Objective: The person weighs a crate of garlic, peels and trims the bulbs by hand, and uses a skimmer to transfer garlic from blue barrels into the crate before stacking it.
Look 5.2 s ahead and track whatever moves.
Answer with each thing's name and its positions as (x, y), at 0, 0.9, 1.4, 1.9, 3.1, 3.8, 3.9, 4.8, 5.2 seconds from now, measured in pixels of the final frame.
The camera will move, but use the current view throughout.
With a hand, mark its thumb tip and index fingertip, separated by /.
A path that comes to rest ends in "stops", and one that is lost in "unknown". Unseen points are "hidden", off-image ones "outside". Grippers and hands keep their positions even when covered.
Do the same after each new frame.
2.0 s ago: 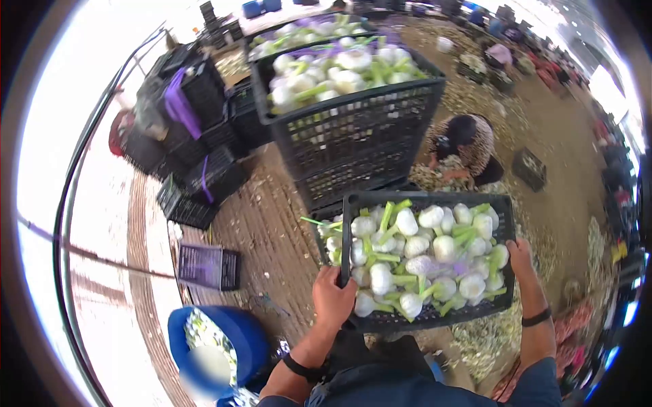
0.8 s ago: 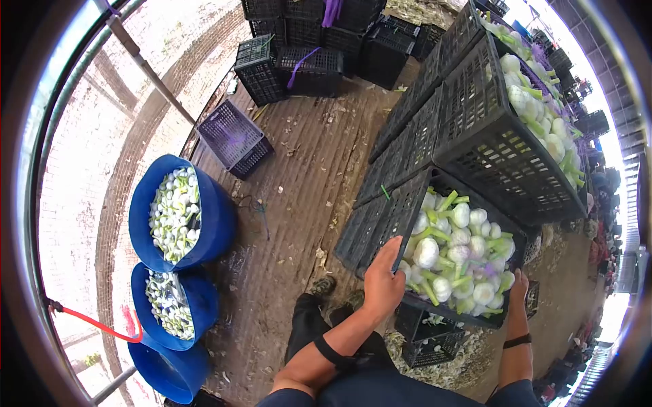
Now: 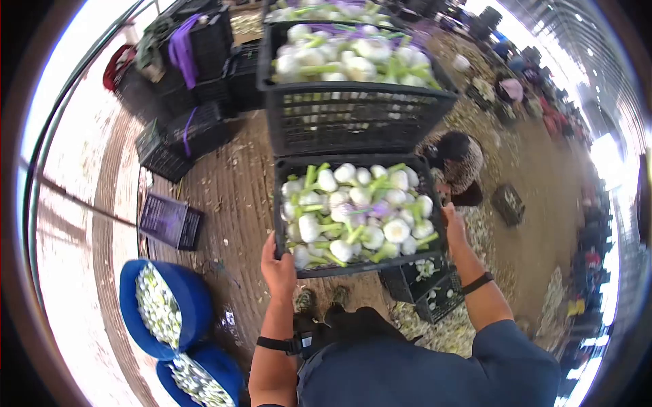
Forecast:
black crate full of garlic: (359, 216) (333, 215) (327, 214) (359, 210) hidden hidden hidden hidden hidden
purple plastic crate: (170, 222) (170, 222) (170, 222) (170, 222) (170, 222) (170, 221) (169, 220) (133, 300) outside
left hand: (287, 253)/(278, 232) (286, 258)/(278, 231) (292, 255)/(282, 231) (278, 333)/(272, 329) (194, 349)/(199, 353) (189, 315)/(195, 317) (187, 314)/(192, 317) (143, 346)/(156, 351) outside
right hand: (448, 206)/(438, 211) (442, 228)/(437, 236) (442, 231)/(435, 233) (411, 306)/(413, 302) (188, 219)/(192, 222) (186, 228)/(189, 228) (188, 223)/(191, 222) (130, 270)/(130, 269) (211, 392)/(213, 391)

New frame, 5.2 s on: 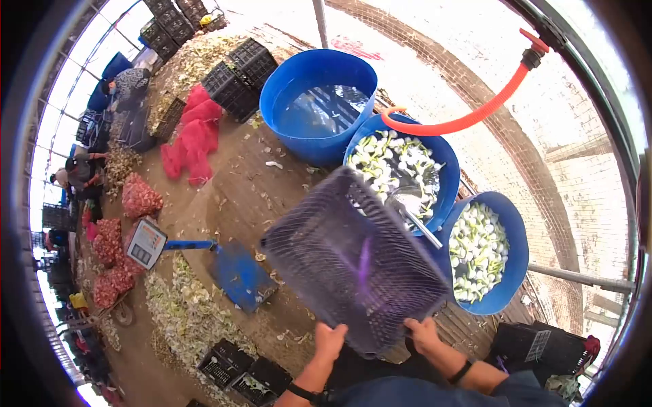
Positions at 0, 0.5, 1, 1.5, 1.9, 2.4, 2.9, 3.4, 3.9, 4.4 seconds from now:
purple plastic crate: (354, 263) (301, 242) (312, 235) stops
metal skimmer: (405, 209) (403, 206) (408, 197) (427, 167) (391, 176) (388, 176) (385, 177) (412, 168) (418, 177) (408, 178)
left hand: (344, 325)/(339, 311) (294, 279)/(288, 270) (303, 268)/(292, 270) (352, 187)/(345, 187) stops
right hand: (405, 321)/(403, 320) (413, 224)/(418, 215) (435, 211)/(438, 205) (430, 195)/(436, 195) (388, 197)/(391, 198) (384, 197)/(387, 199) (380, 199)/(383, 201) (414, 199)/(421, 194) (424, 201)/(429, 200) (404, 204)/(406, 205)

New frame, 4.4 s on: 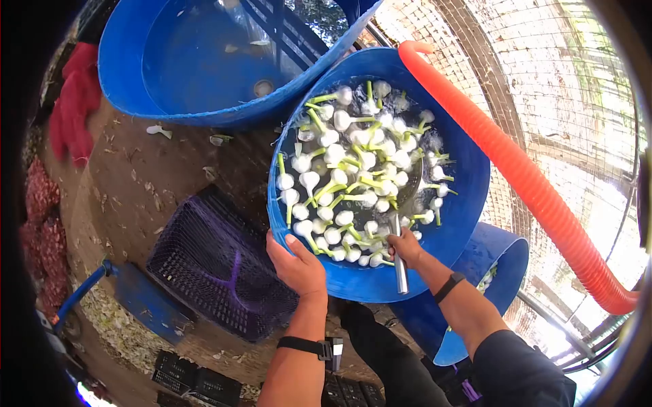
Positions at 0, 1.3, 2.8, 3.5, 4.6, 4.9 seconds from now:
metal skimmer: (392, 171) (361, 163) (266, 336) (459, 276) (370, 186) (338, 183)
scoop of garlic bulbs: hidden (331, 134) (247, 253) (222, 259) stops
left hand: (289, 236)/(272, 231) (290, 237)/(272, 230) (266, 406)/(259, 398) (278, 390)/(276, 381) (298, 256)/(284, 252) (298, 256)/(283, 253)
right hand: (386, 237)/(390, 238) (371, 243)/(373, 243) (317, 403)/(328, 392) (462, 361)/(466, 358) (392, 248)/(396, 247) (362, 240)/(365, 240)

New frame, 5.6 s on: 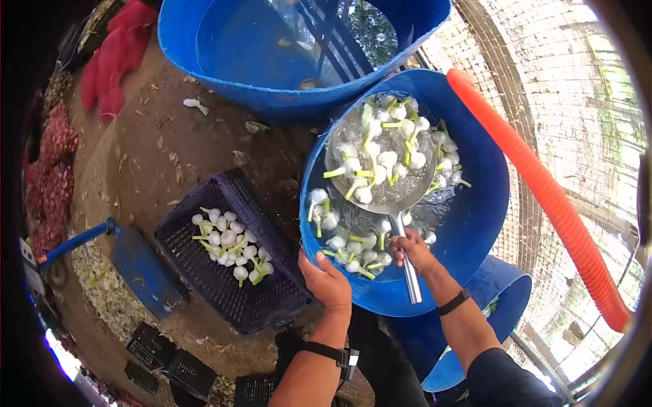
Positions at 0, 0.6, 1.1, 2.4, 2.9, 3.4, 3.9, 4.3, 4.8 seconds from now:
metal skimmer: (381, 158) (429, 175) (399, 312) (253, 358) (437, 286) (419, 227) (375, 173) (411, 168) (371, 170)
scoop of garlic bulbs: (379, 151) (406, 142) (371, 238) (231, 249) stops
left hand: (320, 255)/(304, 247) (318, 259)/(303, 245) (361, 294)/(350, 263) (232, 405)/(229, 399) (257, 406)/(251, 398) outside/(270, 406) outside (277, 403)/(275, 399) (275, 404)/(273, 400)
right hand: (393, 240)/(394, 241) (425, 285)/(424, 279) (406, 403)/(407, 396) outside (463, 361)/(466, 356) (425, 281)/(428, 286) (369, 229)/(372, 237) (414, 241)/(426, 236) (371, 230)/(373, 235)

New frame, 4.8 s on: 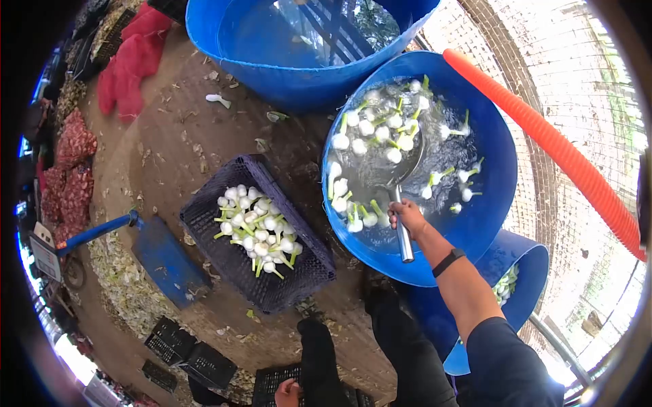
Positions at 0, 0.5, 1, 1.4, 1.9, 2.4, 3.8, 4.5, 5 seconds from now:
metal skimmer: (387, 148) (398, 142) (430, 168) (344, 284) (359, 279) (465, 250) (515, 289) (524, 366) (485, 332)
scoop of garlic bulbs: (385, 127) (385, 123) (404, 141) (339, 233) (253, 252) hidden hidden hidden hidden
left hand: (295, 385)/(293, 381) (296, 386)/(290, 378) (288, 389)/(284, 383) (280, 391)/(279, 384) (256, 327)/(244, 314) (259, 211)/(244, 199) (273, 280)/(266, 269) (348, 385)/(345, 374) (468, 338)/(456, 324)
right hand: (389, 204)/(392, 208) (414, 221)/(414, 224) (446, 283)/(441, 276) (387, 386)/(391, 378) (365, 391)/(377, 375) (438, 355)/(439, 340) (454, 392)/(456, 374) (484, 406)/outside (475, 371)/(477, 372)

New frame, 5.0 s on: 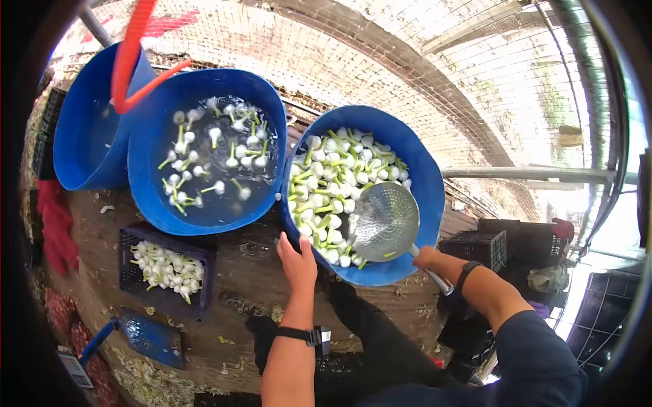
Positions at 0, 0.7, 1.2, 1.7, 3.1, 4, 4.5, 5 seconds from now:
metal skimmer: (384, 222) (331, 184) (350, 189) (387, 203) (155, 262) (403, 174) (371, 197) (327, 182)
scoop of garlic bulbs: hidden (326, 184) (345, 183) (379, 193) (166, 267) stops
left hand: (303, 238)/(282, 233) (303, 217)/(288, 217) (301, 217)/(287, 218) (326, 222)/(299, 214) (198, 344)/(208, 343) (284, 250)/(271, 246) (311, 225)/(288, 227) (313, 225)/(290, 225)
right hand: (413, 265)/(419, 264) (347, 227)/(350, 226) (370, 244)/(373, 245) (413, 276)/(415, 273) (197, 313)/(199, 301) (432, 239)/(435, 238) (394, 236)/(396, 236) (343, 223)/(339, 226)

